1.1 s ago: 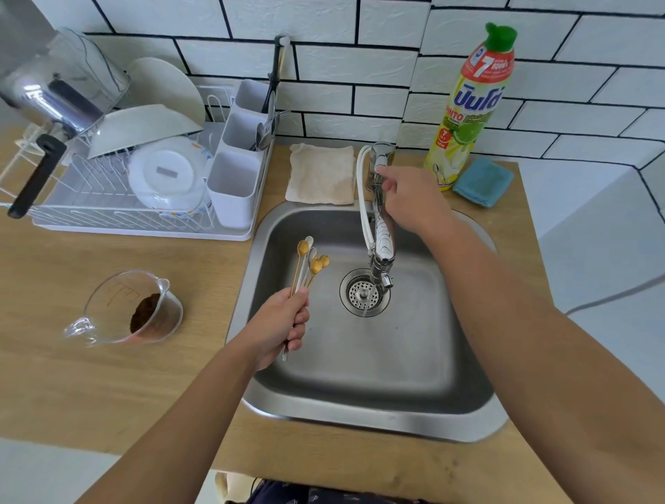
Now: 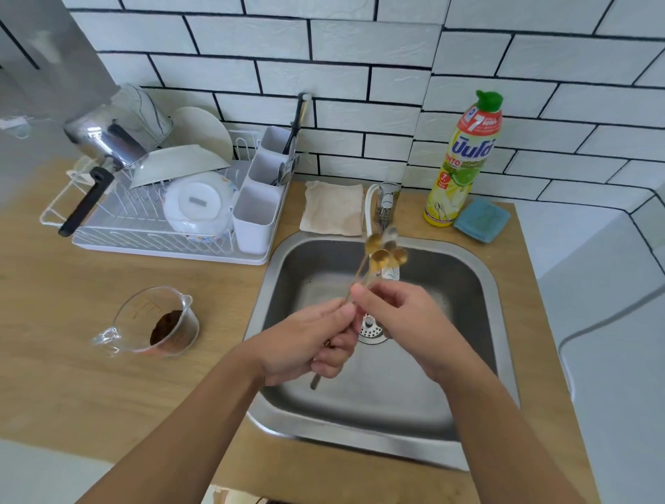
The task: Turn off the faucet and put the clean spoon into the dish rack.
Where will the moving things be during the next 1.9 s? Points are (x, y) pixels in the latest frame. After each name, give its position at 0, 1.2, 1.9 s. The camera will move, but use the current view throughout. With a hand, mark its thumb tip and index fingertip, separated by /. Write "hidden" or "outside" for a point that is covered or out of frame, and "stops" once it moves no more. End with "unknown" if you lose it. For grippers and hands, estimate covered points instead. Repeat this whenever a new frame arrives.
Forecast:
bunch of small gold and silver spoons: (361, 288) (382, 223) (280, 206)
left hand: (356, 302)/(356, 328) (230, 220)/(264, 214) (229, 171)/(247, 179)
right hand: (353, 289)/(349, 301) (363, 213)/(344, 227) (267, 207)/(277, 204)

